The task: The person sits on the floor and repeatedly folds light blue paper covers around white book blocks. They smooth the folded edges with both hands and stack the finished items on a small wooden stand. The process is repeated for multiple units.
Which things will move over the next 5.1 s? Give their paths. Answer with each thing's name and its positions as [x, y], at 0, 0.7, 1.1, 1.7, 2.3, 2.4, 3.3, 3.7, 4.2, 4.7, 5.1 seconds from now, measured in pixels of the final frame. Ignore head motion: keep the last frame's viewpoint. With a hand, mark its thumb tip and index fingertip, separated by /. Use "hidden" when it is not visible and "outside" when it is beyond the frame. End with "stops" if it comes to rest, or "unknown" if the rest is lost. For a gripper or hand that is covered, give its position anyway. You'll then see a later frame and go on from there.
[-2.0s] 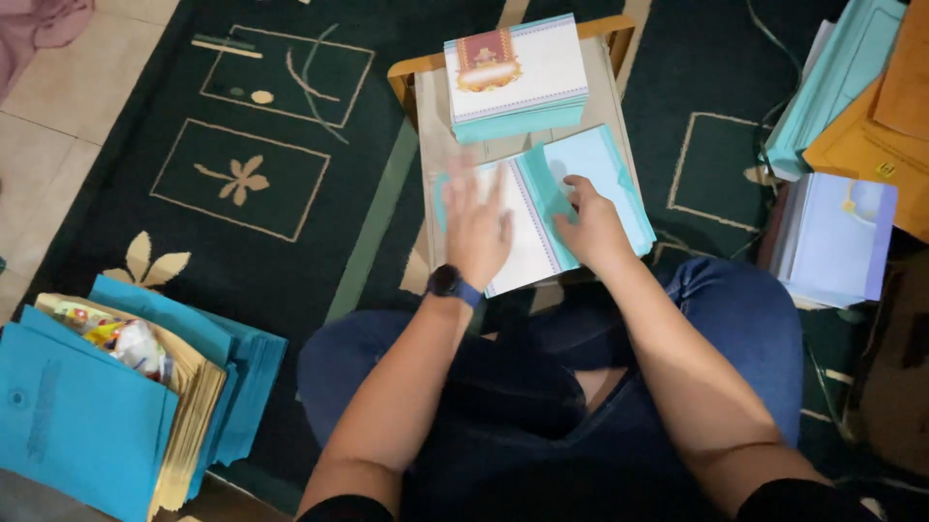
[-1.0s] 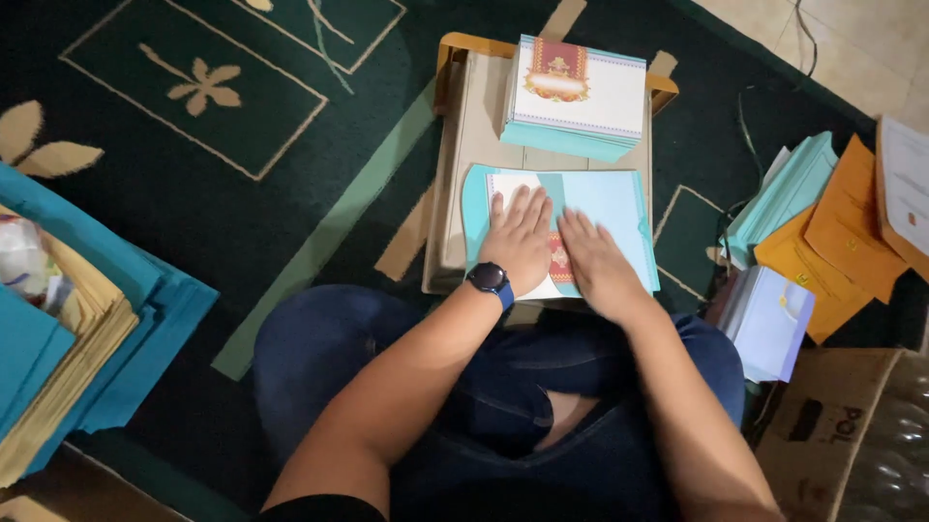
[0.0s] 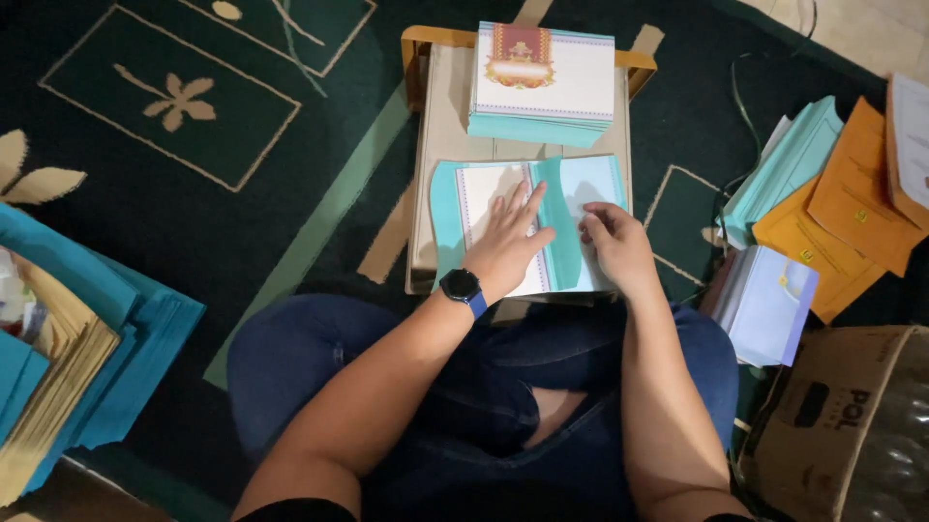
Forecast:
light blue and white invitation card: [515, 228] [502, 233] [501, 230] [545, 194] [560, 168] [571, 137] [553, 83] stops
light blue and white invitation card: [592, 188] [592, 188] [592, 188] [592, 188] [592, 188] [592, 188] [552, 229] [548, 223] [512, 226] stops
left hand: [517, 246]/[545, 238] [525, 240]/[519, 204] [540, 302]/[537, 238] [490, 180]/[491, 176] [485, 184]/[467, 161] [483, 181]/[460, 154] [565, 269]/[558, 226] [559, 262]/[554, 228] [515, 222]/[520, 186] [516, 223]/[515, 188] [517, 219]/[508, 185]
right hand: [589, 219]/[584, 209] [540, 248]/[536, 220] [546, 237]/[529, 203] [610, 186]/[600, 163] [615, 184]/[622, 169] [628, 156]/[635, 141] [632, 248]/[650, 242] [653, 244]/[589, 234] [550, 267]/[545, 247] [530, 232]/[541, 195] [534, 271]/[559, 258]

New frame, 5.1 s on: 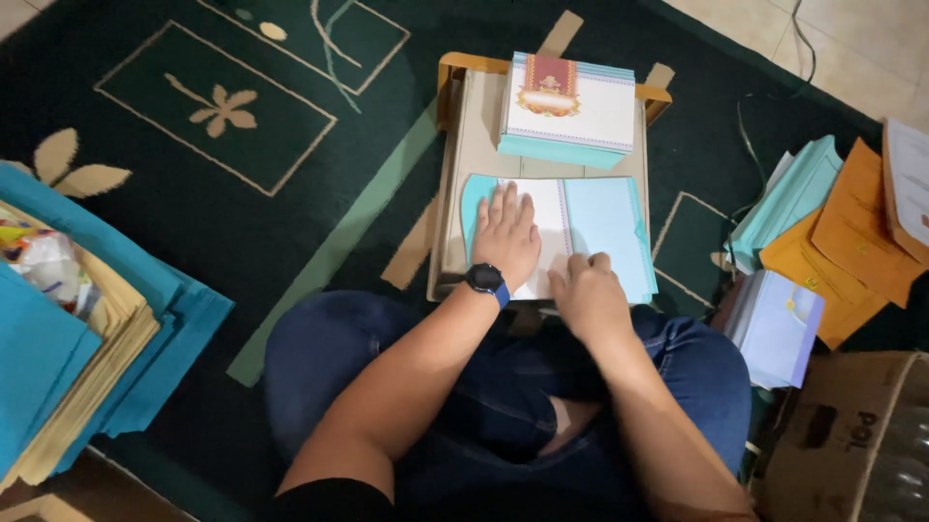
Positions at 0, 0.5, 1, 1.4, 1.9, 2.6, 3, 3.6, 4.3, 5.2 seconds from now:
light blue and white invitation card: [533, 236] [568, 248] [572, 211] [548, 230] [528, 231] [537, 239] [560, 231] [535, 232] [523, 234] [537, 229]
left hand: [535, 227]/[527, 195] [548, 227]/[565, 210] [521, 217]/[505, 220] [550, 218]/[557, 183] [539, 235]/[539, 203] [535, 236]/[549, 223] [549, 233]/[574, 237] [549, 233]/[553, 202] [549, 235]/[545, 201] [546, 298]/[576, 265]
right hand: [550, 276]/[574, 266] [588, 249]/[592, 231] [590, 248]/[595, 232] [568, 273]/[571, 240] [559, 236]/[547, 199] [587, 241]/[584, 230] [628, 231]/[615, 226] [575, 260]/[574, 241] [560, 272]/[558, 230] [622, 249]/[601, 231]

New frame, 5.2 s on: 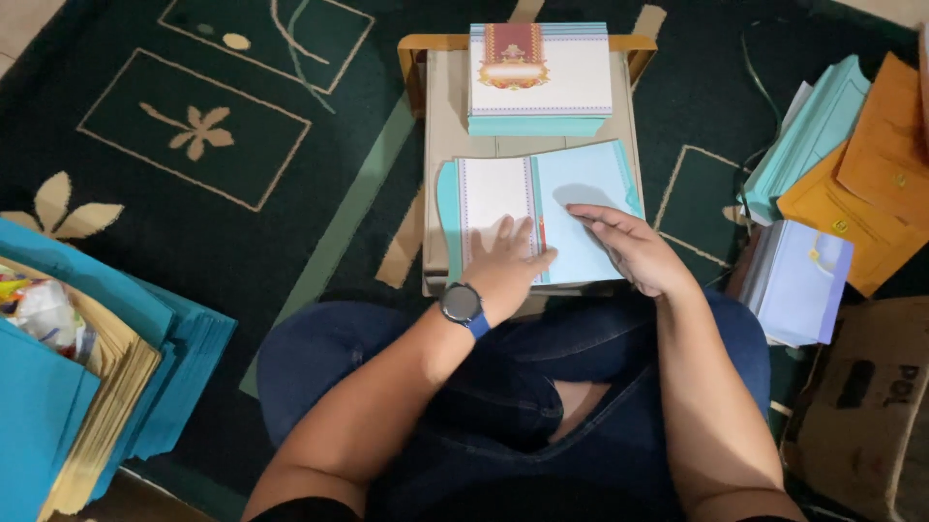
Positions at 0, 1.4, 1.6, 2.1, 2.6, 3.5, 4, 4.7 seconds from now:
light blue and white invitation card: [499, 218] [539, 213] [549, 168] [539, 67] stops
light blue and white invitation card: [581, 191] [581, 191] [581, 191] [581, 191] [545, 216] [507, 219] stops
left hand: [524, 288]/[555, 249] [476, 177]/[473, 145] [459, 169]/[414, 135] [538, 252]/[554, 230] [537, 248]/[559, 220] [528, 220]/[524, 184] [523, 218]/[518, 180] [518, 216]/[519, 179]
right hand: [597, 229]/[575, 211] [605, 212]/[605, 203] [620, 171]/[621, 165] [619, 69]/[635, 43] [615, 224]/[648, 212] [546, 258]/[541, 225] [541, 254]/[549, 218] [549, 247]/[574, 247]

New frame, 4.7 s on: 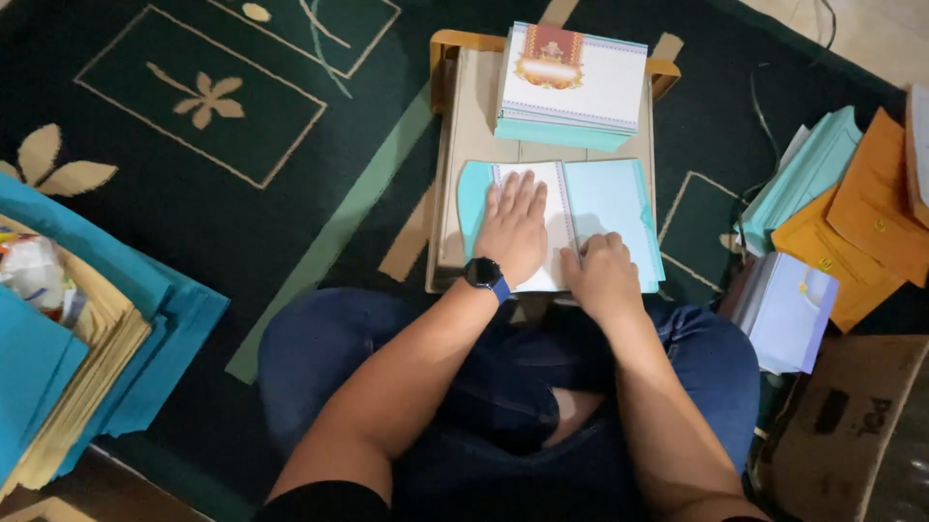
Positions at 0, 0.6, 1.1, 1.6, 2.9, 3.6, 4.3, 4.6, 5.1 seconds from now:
light blue and white invitation card: [531, 225] [534, 225] [530, 240] [520, 244] [535, 242] [520, 245] [528, 244] [520, 245] [520, 247]
left hand: [540, 221]/[543, 184] [546, 218]/[540, 181] [564, 247]/[542, 204] [559, 298]/[566, 243] [547, 226]/[540, 189] [537, 230]/[541, 224] [552, 227]/[559, 226] [544, 230]/[533, 192] [546, 233]/[537, 195]
right hand: [567, 253]/[588, 255] [558, 247]/[576, 238] [565, 261]/[586, 244] [642, 233]/[623, 243] [571, 238]/[555, 205] [576, 226]/[564, 217] [577, 244]/[564, 245] [562, 258]/[551, 229] [569, 269]/[569, 221]

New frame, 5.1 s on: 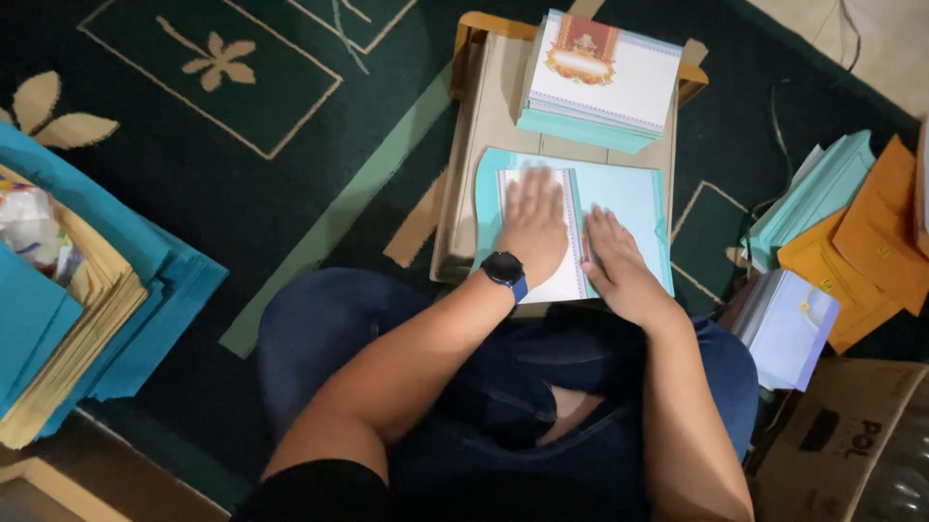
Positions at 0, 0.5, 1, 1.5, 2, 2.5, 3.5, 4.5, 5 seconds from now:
light blue and white invitation card: [540, 235] [533, 225] [625, 226] [621, 79] [598, 72] stops
light blue and white invitation card: [624, 200] [624, 200] [624, 200] [624, 200] [576, 213] [608, 218] [560, 222] [547, 228] [571, 184]
left hand: [563, 224]/[558, 185] [561, 302]/[580, 268] [600, 204]/[606, 194] [555, 223]/[556, 178] [606, 292]/[600, 224] [614, 284]/[594, 223] [557, 218]/[560, 181] [569, 216]/[612, 182] [533, 170]/[520, 142]
right hand: [584, 263]/[588, 214] [621, 228]/[620, 193] [658, 225]/[663, 207] [671, 80]/[679, 67] [658, 213]/[707, 196] [719, 228]/[681, 225] [586, 203]/[578, 167] [590, 255]/[591, 233] [606, 235]/[620, 208]

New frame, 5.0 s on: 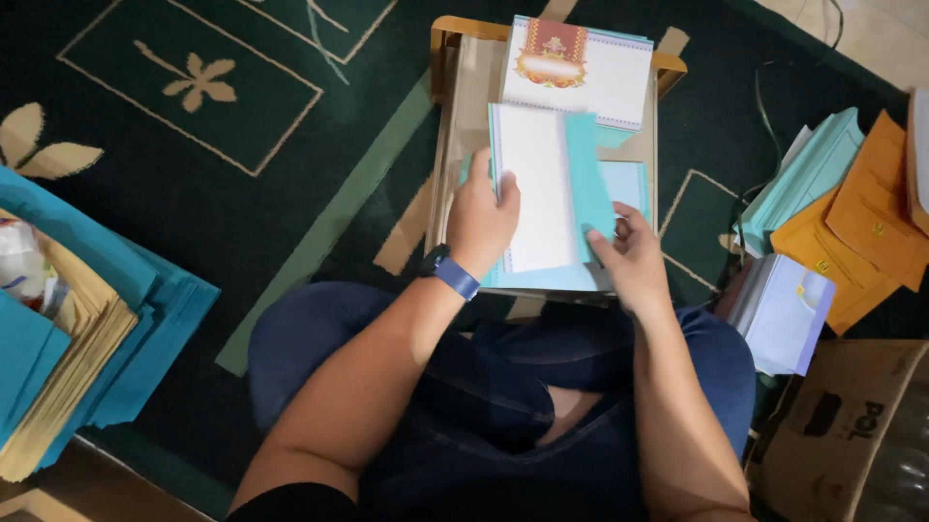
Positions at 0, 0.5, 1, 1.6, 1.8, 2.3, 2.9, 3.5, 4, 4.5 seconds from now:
light blue and white invitation card: [546, 191] [513, 229] [495, 229] [508, 239] [539, 230] [525, 233] [506, 226] [514, 234] [668, 224] [635, 68]
left hand: [510, 178]/[496, 151] [529, 217]/[533, 166] [530, 223]/[533, 184] [540, 225]/[560, 203] [549, 234]/[570, 221] [547, 220]/[560, 212] [536, 218]/[537, 181] [564, 290]/[550, 222] [578, 220]/[577, 227] [545, 68]/outside
right hand: [593, 236]/[607, 208] [540, 274]/[542, 248] [554, 209]/[541, 167] [623, 235]/[604, 217] [627, 234]/[615, 217] [584, 240]/[566, 247] [555, 200]/[551, 165] [591, 267]/[565, 243] [643, 246]/[649, 212] [654, 96]/[682, 63]

